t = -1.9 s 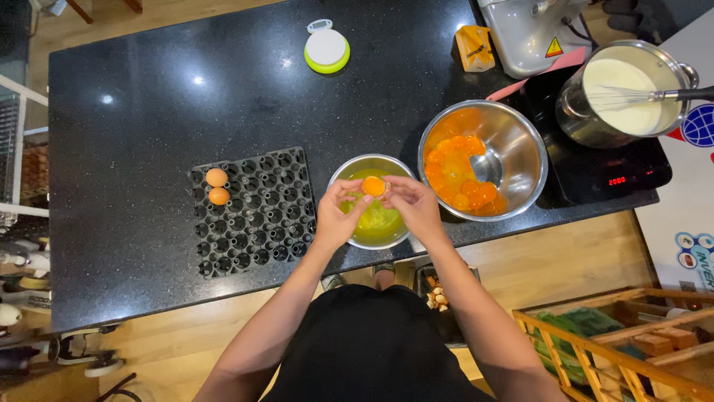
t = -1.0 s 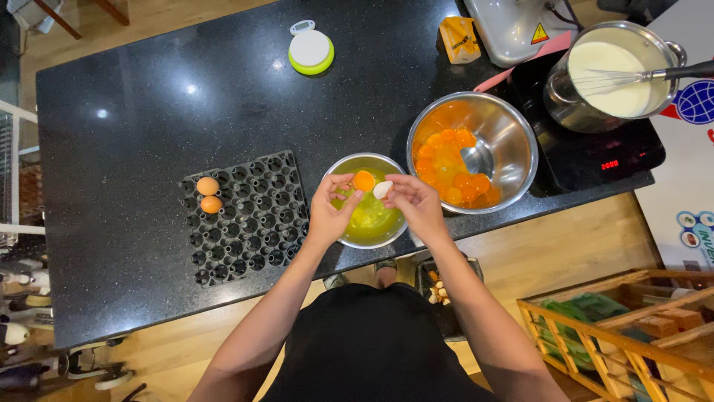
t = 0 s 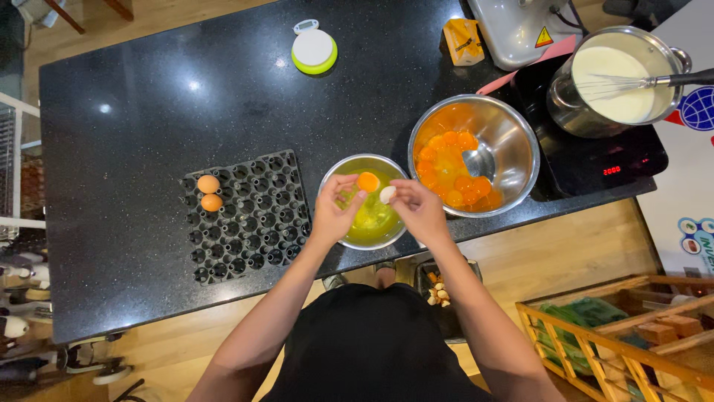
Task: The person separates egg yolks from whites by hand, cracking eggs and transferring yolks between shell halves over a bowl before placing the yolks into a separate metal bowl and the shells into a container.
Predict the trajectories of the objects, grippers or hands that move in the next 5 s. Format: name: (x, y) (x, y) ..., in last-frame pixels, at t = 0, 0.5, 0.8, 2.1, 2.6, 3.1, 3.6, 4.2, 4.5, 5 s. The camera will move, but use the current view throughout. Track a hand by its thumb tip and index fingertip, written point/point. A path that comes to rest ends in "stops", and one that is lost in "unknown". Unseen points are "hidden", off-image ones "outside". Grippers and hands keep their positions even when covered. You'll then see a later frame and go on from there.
eggshell half: (366, 183) (437, 155) (459, 168) hidden hidden hidden hidden hidden hidden hidden
eggshell half: (388, 194) (476, 178) (463, 170) hidden hidden hidden hidden hidden hidden hidden
brown egg: (211, 202) (211, 202) (211, 202) (349, 218) (393, 217) (368, 206) (366, 202) (369, 197) (366, 196) (362, 194)
left hand: (366, 194)/(358, 178) (437, 164)/(441, 145) (452, 178)/(453, 154) (339, 220)/(327, 203) (346, 215)/(340, 209) (363, 217)/(360, 196) (361, 209)/(358, 193) (357, 207)/(356, 190) stops
right hand: (395, 201)/(394, 185) (473, 186)/(486, 172) (450, 184)/(468, 158) (357, 232)/(357, 205) (389, 227)/(381, 210) (369, 211)/(370, 195) (362, 212)/(362, 191) (378, 206)/(373, 183) (378, 201)/(374, 180) (385, 196)/(380, 175)

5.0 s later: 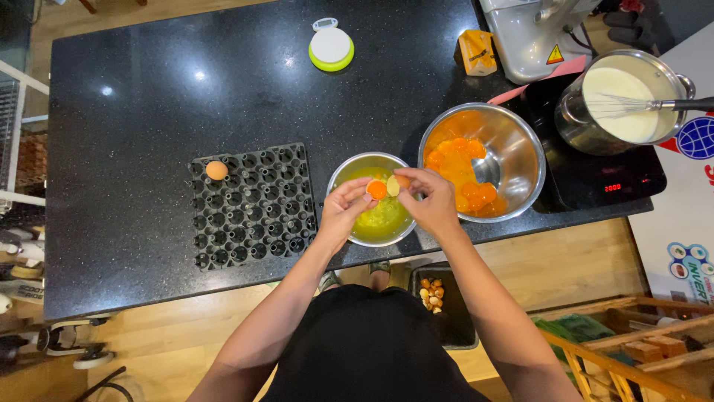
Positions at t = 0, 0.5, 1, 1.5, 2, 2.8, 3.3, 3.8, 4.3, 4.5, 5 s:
brown egg: (376, 190) (376, 188) (367, 188) (380, 183) (368, 180) (363, 182) (363, 187) (382, 198) (458, 280) hidden hidden
brown egg: (216, 170) (216, 170) (216, 170) (216, 170) (216, 170) (216, 170) (216, 170) (216, 170) (206, 171) (224, 171) (371, 216)
eggshell half: (397, 183) (394, 192) (396, 192) (393, 186) (405, 182) (402, 179) (437, 153) (385, 196) hidden hidden hidden
left hand: (369, 197)/(370, 180) (370, 196)/(370, 179) (375, 186)/(382, 167) (376, 193)/(375, 176) (364, 190)/(362, 172) (361, 190)/(362, 172) (363, 194)/(358, 179) (371, 208)/(365, 187) (220, 174)/(200, 168) (223, 168)/(211, 166) (369, 218)/(367, 206)
right hand: (401, 192)/(398, 171) (401, 186)/(396, 183) (407, 186)/(398, 183) (403, 179)/(399, 175) (398, 180)/(402, 175) (415, 173)/(404, 169) (433, 156)/(439, 147) (396, 193)/(385, 191) (486, 278)/(485, 282) (481, 263)/(483, 259) (372, 229)/(373, 200)

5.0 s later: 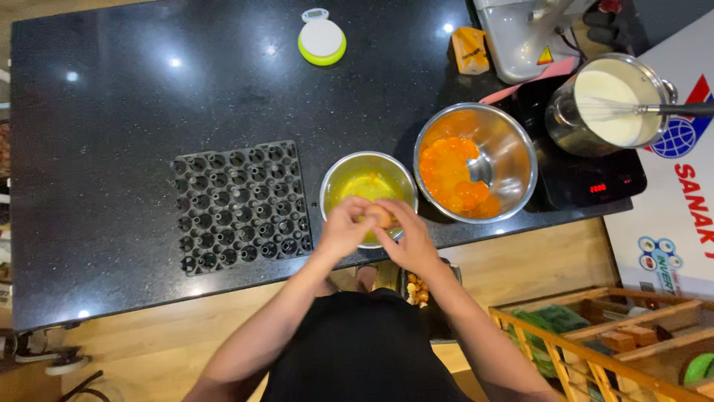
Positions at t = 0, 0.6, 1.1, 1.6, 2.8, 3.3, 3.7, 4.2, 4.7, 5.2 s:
brown egg: (379, 216) (393, 206) (373, 199) (378, 196) (380, 188) (373, 189) (376, 189) (381, 186) (386, 184) (376, 180)
eggshell half: hidden hidden hidden hidden (394, 185) (401, 189) (390, 191) (403, 189) (399, 183) (410, 187)
left hand: (373, 216)/(371, 204) (367, 219)/(363, 196) (370, 207)/(368, 188) (369, 203)/(368, 188) (369, 199)/(368, 179) (367, 198)/(367, 179) (372, 197)/(373, 178) (374, 182)/(380, 162) (382, 194)/(379, 175) (370, 190)/(368, 169)
right hand: (379, 228)/(381, 199) (395, 217)/(393, 192) (376, 208)/(377, 186) (382, 203)/(382, 183) (396, 196)/(396, 174) (404, 192)/(405, 178) (403, 187)/(395, 184) (415, 182)/(407, 178) (409, 178)/(405, 173) (412, 184)/(411, 178)

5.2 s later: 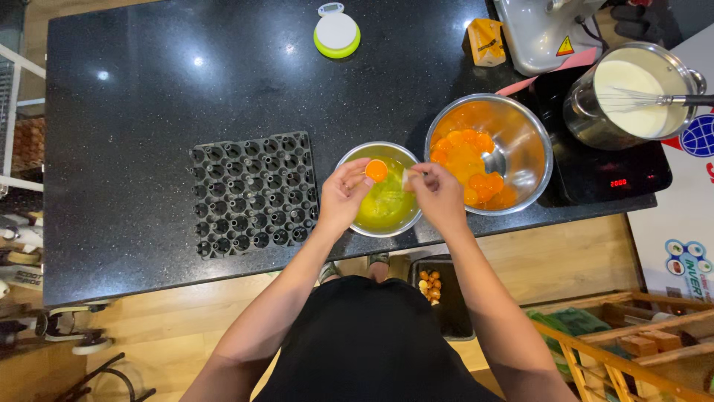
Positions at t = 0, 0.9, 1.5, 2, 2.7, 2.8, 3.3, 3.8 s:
brown egg: (376, 171) (375, 169) (385, 175) (377, 181) (386, 175) (398, 173) (460, 218) hidden
eggshell half: (411, 179) (401, 173) (403, 172) (405, 175) (459, 148) (438, 165) (464, 217) hidden
left hand: (371, 182)/(369, 161) (373, 179)/(374, 158) (382, 185)/(383, 163) (374, 189)/(376, 169) (383, 183)/(380, 168) (393, 182)/(390, 166) (432, 206)/(434, 184) (384, 196)/(383, 188)
right hand: (412, 175)/(411, 170) (415, 173)/(407, 162) (417, 172)/(409, 161) (421, 165)/(405, 168) (464, 149)/(468, 143) (451, 167)/(448, 157) (477, 225)/(462, 211) (540, 253)/(537, 257)

